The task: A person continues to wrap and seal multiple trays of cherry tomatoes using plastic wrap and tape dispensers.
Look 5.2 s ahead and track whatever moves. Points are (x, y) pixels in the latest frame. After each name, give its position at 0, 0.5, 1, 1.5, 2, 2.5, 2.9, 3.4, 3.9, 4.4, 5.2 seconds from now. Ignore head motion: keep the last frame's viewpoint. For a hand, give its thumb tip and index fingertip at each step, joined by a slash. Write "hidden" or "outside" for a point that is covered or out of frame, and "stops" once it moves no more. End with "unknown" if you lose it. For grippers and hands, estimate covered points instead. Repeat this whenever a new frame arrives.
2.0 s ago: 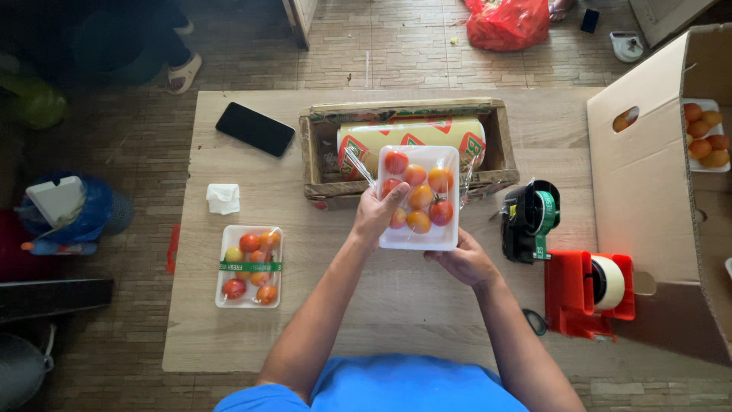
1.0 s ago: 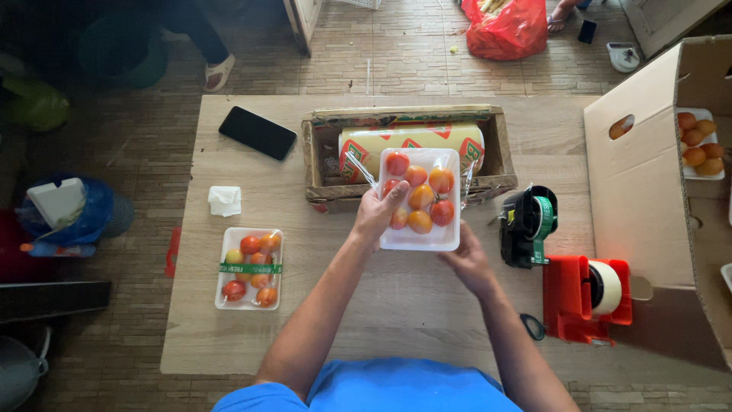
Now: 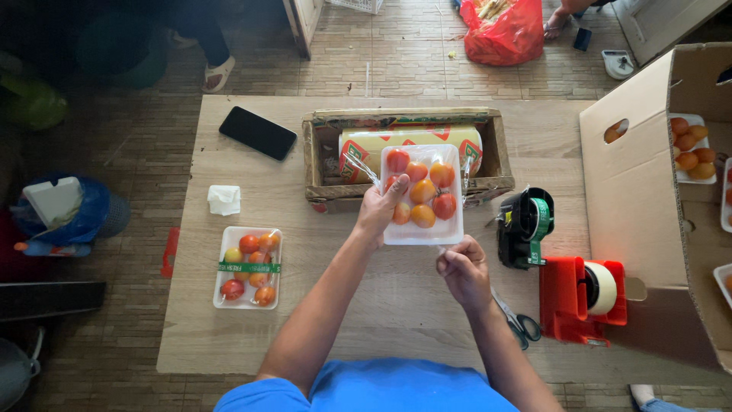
white foam tray of tomatoes: (421, 195) (419, 200) (421, 199) (418, 201) (418, 208) (423, 190) (428, 156) (428, 146) (425, 137) (424, 153) (419, 173)
black-handled scissors: (512, 318) (512, 318) (512, 318) (512, 318) (512, 318) (512, 318) (512, 318) (512, 318) (514, 315) (504, 272) (491, 140)
left hand: (412, 178)/(405, 195) (410, 179)/(403, 199) (414, 180)/(409, 194) (411, 179)/(406, 198) (412, 196)/(406, 208) (420, 189)/(408, 189) (439, 174)/(422, 161) (431, 157)/(417, 147) (413, 149)/(410, 135) (414, 165)/(413, 147) (412, 181)/(404, 169)
right hand: (447, 260)/(455, 262) (430, 262)/(426, 252) (422, 242)/(412, 240) (433, 234)/(427, 234) (478, 198)/(452, 204) (472, 187)/(455, 189) (479, 154)/(466, 153) (501, 247)/(506, 244) (509, 345)/(521, 324) (504, 304)/(497, 278) (469, 173)/(468, 142)

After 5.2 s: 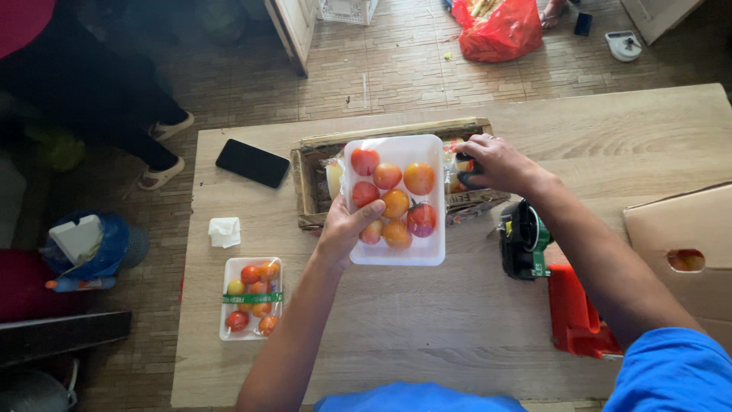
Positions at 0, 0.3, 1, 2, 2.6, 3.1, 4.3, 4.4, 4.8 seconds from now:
white foam tray of tomatoes: (396, 200) (400, 205) (397, 220) (399, 298) (404, 326) (417, 353) (425, 394) stops
black-handled scissors: (461, 164) (414, 173) (317, 191) (475, 307) hidden hidden (455, 332) stops
left hand: (388, 209)/(380, 197) (402, 216)/(391, 196) (394, 223)/(383, 203) (393, 305)/(387, 280) (400, 334)/(391, 305) (414, 368)/(405, 343) (388, 410)/(423, 396) (405, 411)/(419, 397) (390, 408)/(418, 381)
right hand: (458, 187)/(452, 156) (433, 185)/(417, 165) (391, 228)/(383, 221) (476, 322)/(487, 314) (490, 293)/(432, 287) (439, 290)/(441, 282) (463, 321)/(433, 332) stops

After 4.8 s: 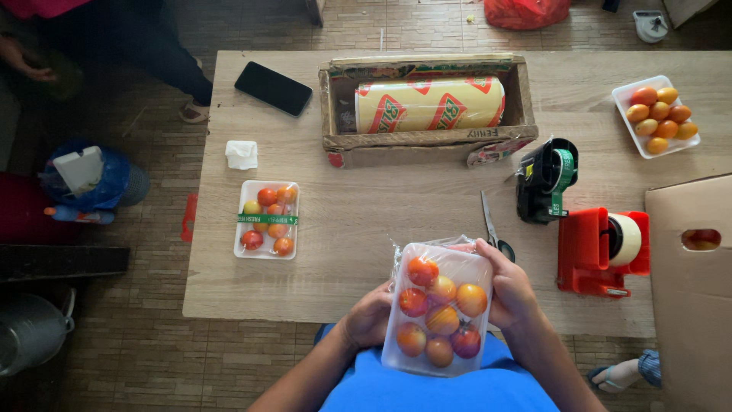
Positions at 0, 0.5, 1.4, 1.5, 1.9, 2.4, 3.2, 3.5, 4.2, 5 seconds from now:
left hand: (409, 312)/(435, 294) (415, 321)/(428, 323) (413, 228)/(427, 249) (412, 225)/(426, 248) (405, 227)/(409, 247) (410, 241)/(407, 257) (418, 248)/(416, 265) (381, 224)/(434, 272) (414, 246)/(416, 258) (426, 291)/(430, 287)
right hand: (479, 248)/(453, 258) (483, 247)/(457, 259) (499, 236)/(482, 255) (500, 230)/(483, 253) (491, 234)/(490, 264) (495, 244)/(482, 271) (495, 243)/(483, 248) (488, 249)/(479, 248) (500, 244)/(490, 246) (459, 280)/(453, 286)

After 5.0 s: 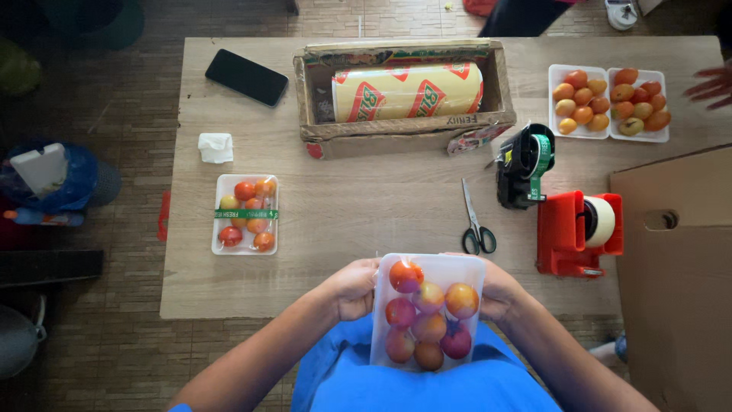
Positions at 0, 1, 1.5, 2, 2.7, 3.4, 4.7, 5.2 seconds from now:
white foam tray of tomatoes: (428, 312) (419, 321) (430, 317) (424, 315) (414, 292) (402, 124) (419, 295) (416, 304)
left hand: (409, 283)/(414, 278) (404, 333)/(416, 330) (406, 367)/(420, 360) (383, 275)/(415, 262) (359, 248)/(393, 264) (330, 128)/(362, 127) (408, 221)/(429, 255) (402, 245)/(402, 249)
right hand: (442, 270)/(436, 277) (431, 317)/(413, 312) (456, 324)/(425, 308) (452, 321)/(405, 311) (442, 297)/(415, 286) (478, 215)/(463, 196) (443, 239)/(436, 261) (443, 247)/(425, 267)

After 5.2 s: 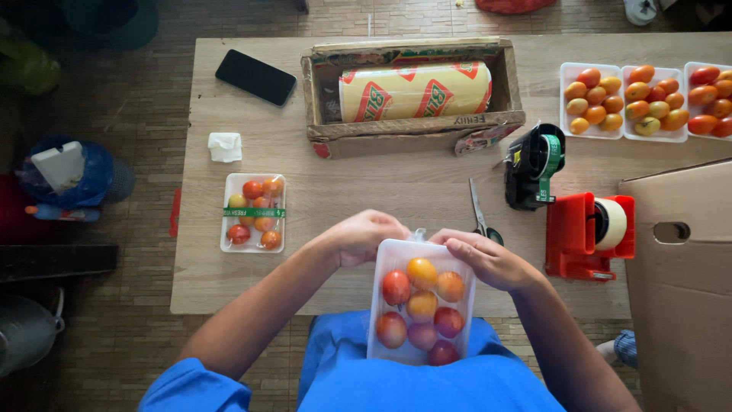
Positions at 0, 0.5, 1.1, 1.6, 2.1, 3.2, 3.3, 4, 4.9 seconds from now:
left hand: (408, 244)/(408, 248) (380, 218)/(398, 270) (398, 225)/(406, 249) (402, 229)/(406, 253) (404, 234)/(407, 255) (401, 223)/(413, 250) (389, 214)/(406, 242) (392, 211)/(396, 235) (397, 270)/(391, 281)
right hand: (449, 247)/(430, 267) (447, 254)/(424, 213) (477, 253)/(423, 276) (475, 211)/(472, 223) (473, 258)/(471, 262) (469, 232)/(445, 250) (472, 234)/(449, 253) (472, 234)/(457, 252) (441, 265)/(431, 270)

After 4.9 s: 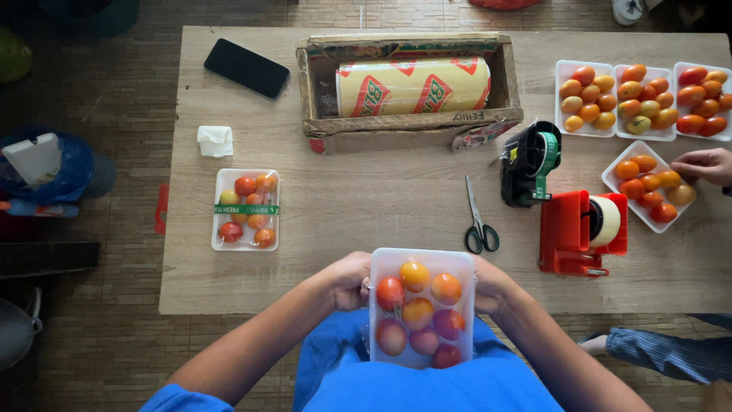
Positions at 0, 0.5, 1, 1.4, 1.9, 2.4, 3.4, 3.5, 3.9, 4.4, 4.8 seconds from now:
white foam tray of tomatoes: (421, 308) (424, 312) (419, 317) (416, 316) (414, 314) (411, 305) (398, 281) (398, 256) (416, 212) (421, 220) (419, 229)
left hand: (394, 268)/(388, 279) (408, 294)/(406, 297) (397, 322)/(396, 319) (393, 331)/(386, 329) (396, 337)/(392, 331) (417, 317)/(422, 322) (388, 239)/(385, 259) (379, 220)/(377, 241) (382, 194)/(390, 214) (396, 174)/(393, 178) (407, 174)/(405, 186)
right hand: (438, 263)/(428, 268) (436, 283)/(423, 287) (422, 299)/(400, 309) (426, 318)/(419, 317) (422, 309)/(411, 316) (463, 278)/(421, 290) (419, 235)/(408, 269) (432, 202)/(408, 251) (478, 199)/(436, 197) (494, 201)/(446, 205) (485, 209)/(442, 213)

